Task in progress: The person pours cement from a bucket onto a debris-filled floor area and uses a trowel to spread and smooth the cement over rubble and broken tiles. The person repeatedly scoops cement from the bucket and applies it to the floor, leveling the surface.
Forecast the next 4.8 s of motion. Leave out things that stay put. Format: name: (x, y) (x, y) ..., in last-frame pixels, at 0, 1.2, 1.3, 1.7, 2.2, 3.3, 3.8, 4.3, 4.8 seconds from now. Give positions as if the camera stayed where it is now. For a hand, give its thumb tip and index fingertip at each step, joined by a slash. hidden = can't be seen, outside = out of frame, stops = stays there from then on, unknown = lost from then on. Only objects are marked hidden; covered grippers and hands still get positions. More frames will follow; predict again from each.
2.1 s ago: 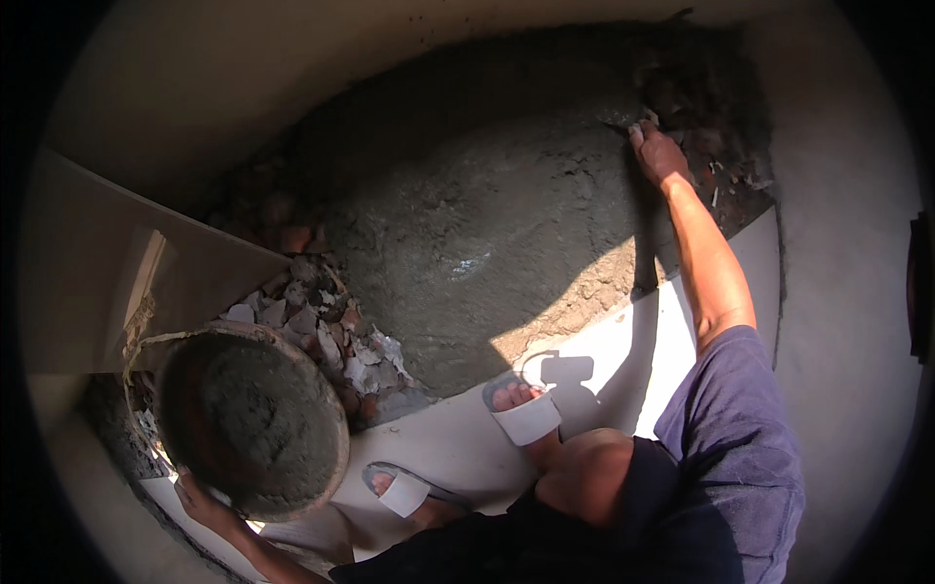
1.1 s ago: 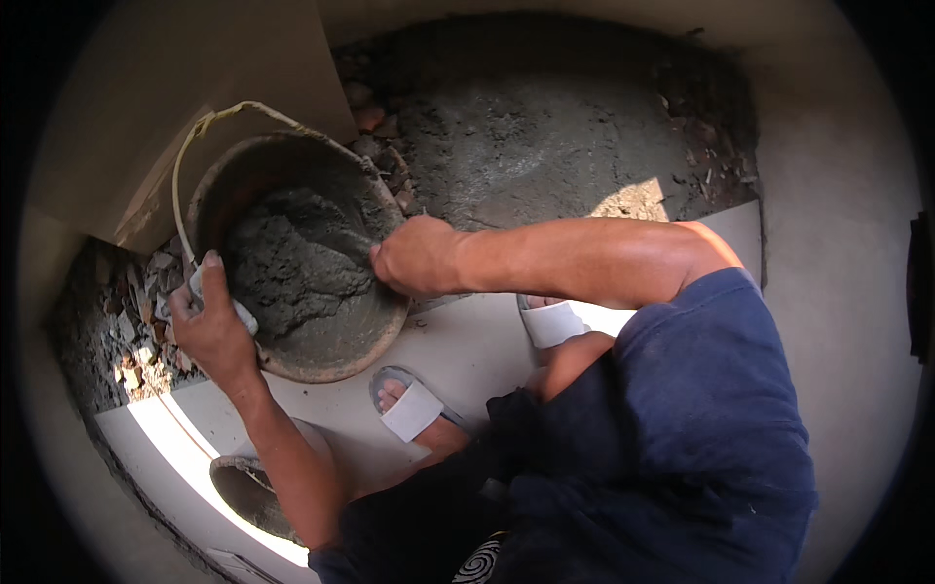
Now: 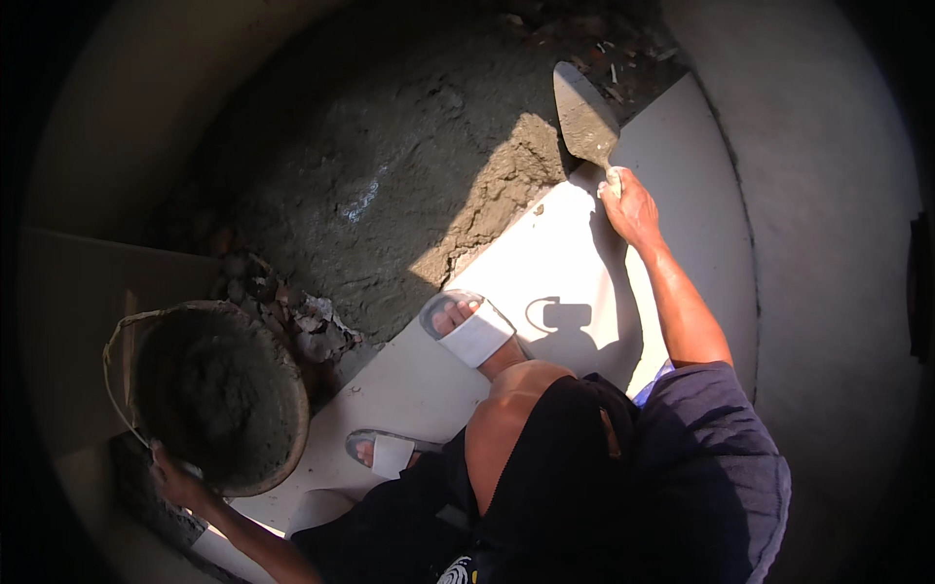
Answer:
pointed trowel with wooden handle: (587, 123) (412, 224) (417, 247) (455, 86) (534, 79) (537, 173) (516, 187) (452, 195) (427, 246)
right hand: (606, 184)/(614, 174) (460, 247)/(478, 241) (474, 263)/(488, 248) (490, 117)/(507, 116) (553, 105)/(568, 113) (528, 213)/(529, 228) (537, 202)/(545, 222) (487, 214)/(505, 231) (471, 243)/(504, 244)

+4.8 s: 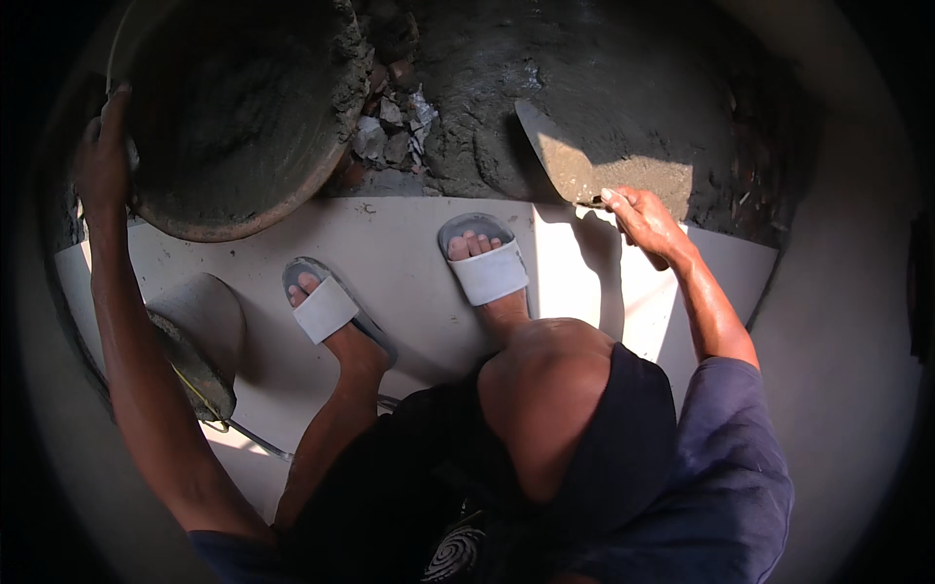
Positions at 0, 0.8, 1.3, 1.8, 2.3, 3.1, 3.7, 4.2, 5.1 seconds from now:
wide brown cement bucket with wire handle: (238, 105) (251, 129) (240, 122) (230, 116) (218, 104) (203, 110) (201, 112) (207, 112) (207, 132)
pointed trowel with wooden handle: (560, 161) (486, 173) (606, 189) (512, 167) (620, 190) (641, 186) (723, 217) (702, 153) (753, 121)
right hand: (602, 196)/(613, 222) (555, 174)/(569, 172) (672, 204)/(683, 197) (533, 244)/(549, 237) (609, 242)/(610, 248) (638, 240)/(640, 243) (713, 244)/(713, 254) (715, 164)/(696, 167) (737, 158)/(744, 162)

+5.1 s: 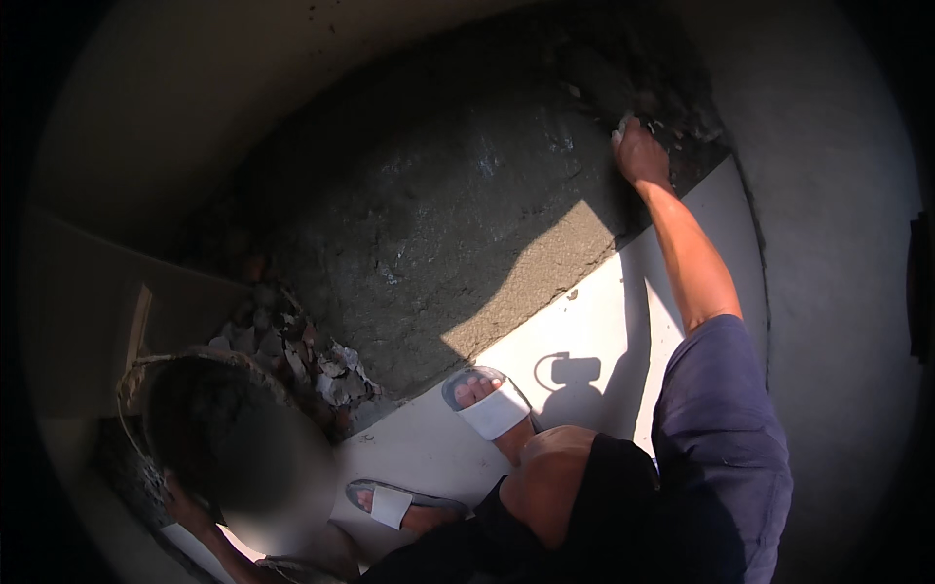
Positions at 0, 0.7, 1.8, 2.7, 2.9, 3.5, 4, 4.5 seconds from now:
pointed trowel with wooden handle: (602, 88) (580, 71) (252, 343) (409, 294) (543, 129) (478, 101) (515, 62) (355, 150)
left hand: (164, 472)/(165, 471) (163, 475)/(165, 476) (164, 422)/(172, 434) (164, 453)/(170, 458) (168, 463)/(171, 464) (170, 478)/(177, 482) (171, 490)/(176, 488) (169, 483)/(182, 485)
right hand: (617, 140)/(628, 132) (585, 105)/(600, 101) (325, 329)/(317, 315) (490, 349)/(485, 330) (562, 197)/(573, 181) (466, 100)/(478, 104) (505, 50)/(508, 66) (392, 161)/(417, 165)

